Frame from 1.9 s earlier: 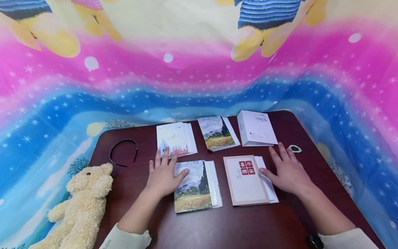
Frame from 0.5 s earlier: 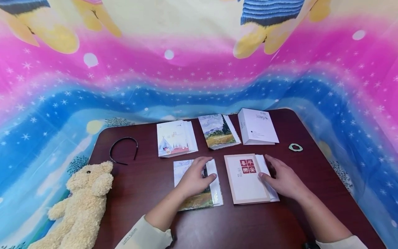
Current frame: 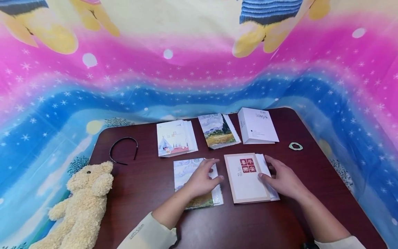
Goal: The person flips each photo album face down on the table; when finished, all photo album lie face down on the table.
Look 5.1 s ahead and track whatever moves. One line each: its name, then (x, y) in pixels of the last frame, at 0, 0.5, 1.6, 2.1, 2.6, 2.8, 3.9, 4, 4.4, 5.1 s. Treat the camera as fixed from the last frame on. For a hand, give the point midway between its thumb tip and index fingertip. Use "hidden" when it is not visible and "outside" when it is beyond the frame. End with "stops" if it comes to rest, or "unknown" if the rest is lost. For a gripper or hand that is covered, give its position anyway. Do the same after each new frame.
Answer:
pink photo album with red Chinese characters: (250, 178) (250, 178) (250, 177) (251, 175) (250, 174) (250, 173) (250, 170) (249, 170) (248, 169) (251, 167)
left hand: (223, 169) (231, 172) (238, 174) (241, 174) (241, 172) (242, 171) (247, 166) stops
right hand: (265, 166) (266, 169) (262, 171) (260, 171) (258, 170) (257, 171) (250, 167) (250, 166) (251, 163) (255, 163)

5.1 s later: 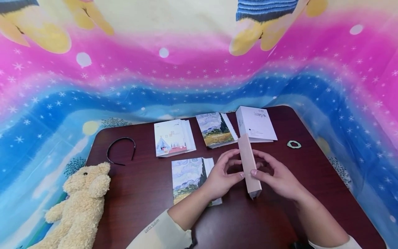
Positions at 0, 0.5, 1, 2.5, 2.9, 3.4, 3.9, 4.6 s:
pink photo album with red Chinese characters: (249, 167) (253, 167) (256, 168) (267, 169) (268, 170) (268, 171) (266, 172) (258, 171)
left hand: (245, 163) (245, 162) (248, 167) (258, 184) (258, 185) (256, 184) (254, 185) (249, 182)
right hand: (253, 162) (259, 163) (262, 165) (281, 165) (283, 165) (287, 167) (285, 169) (279, 170)

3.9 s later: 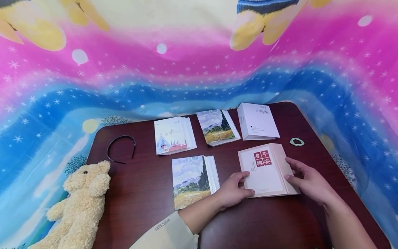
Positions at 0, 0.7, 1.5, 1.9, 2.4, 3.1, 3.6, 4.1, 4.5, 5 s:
pink photo album with red Chinese characters: (267, 171) (260, 169) stops
left hand: (255, 184) (250, 181) (248, 179) (247, 178) (244, 175) (235, 171) (226, 169) (214, 169) (204, 168) (194, 170)
right hand: (287, 167) (281, 168) (279, 170) (275, 167) (268, 163) (251, 160) (240, 160) (232, 163) (225, 164) (218, 167)

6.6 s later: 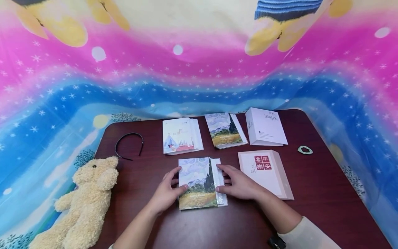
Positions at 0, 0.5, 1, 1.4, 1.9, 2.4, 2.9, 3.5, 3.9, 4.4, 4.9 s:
wheat field painting photo album: (201, 183) (202, 182) (202, 180) (203, 178) (204, 178) (204, 176) (205, 174) (206, 173) (207, 171) stops
left hand: (186, 177) (189, 177) (192, 173) (194, 172) (194, 171) (196, 170) (199, 169) (203, 169) stops
right hand: (218, 177) (218, 177) (217, 178) (216, 178) (214, 177) (212, 176) (212, 176) (210, 172) (210, 167) (211, 166) (214, 166)

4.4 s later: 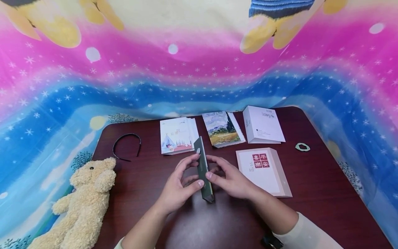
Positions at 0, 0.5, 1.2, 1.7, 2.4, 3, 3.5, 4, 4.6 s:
wheat field painting photo album: (205, 170) (207, 170) (212, 170) (216, 171) (221, 172) (221, 173) (219, 173) (214, 176) (208, 178)
left hand: (203, 168) (200, 167) (204, 171) (208, 173) (209, 176) (208, 177) (205, 177) (200, 177) (194, 178)
right hand: (208, 166) (212, 165) (218, 164) (224, 164) (235, 165) (239, 167) (238, 169) (233, 172) (227, 175)

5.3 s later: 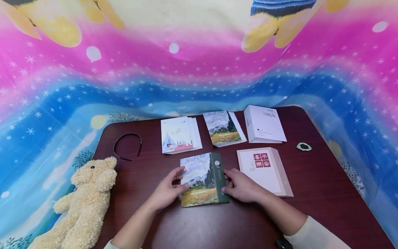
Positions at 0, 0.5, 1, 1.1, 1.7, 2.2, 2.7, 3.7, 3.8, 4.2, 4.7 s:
left hand: (188, 176) (189, 177) (187, 174) (185, 173) (177, 164) (175, 158) (170, 153) (168, 147) (168, 147) (170, 146) (172, 144)
right hand: (225, 180) (225, 180) (220, 176) (218, 175) (212, 161) (206, 151) (200, 145) (195, 141) (194, 141) (193, 141) (192, 142)

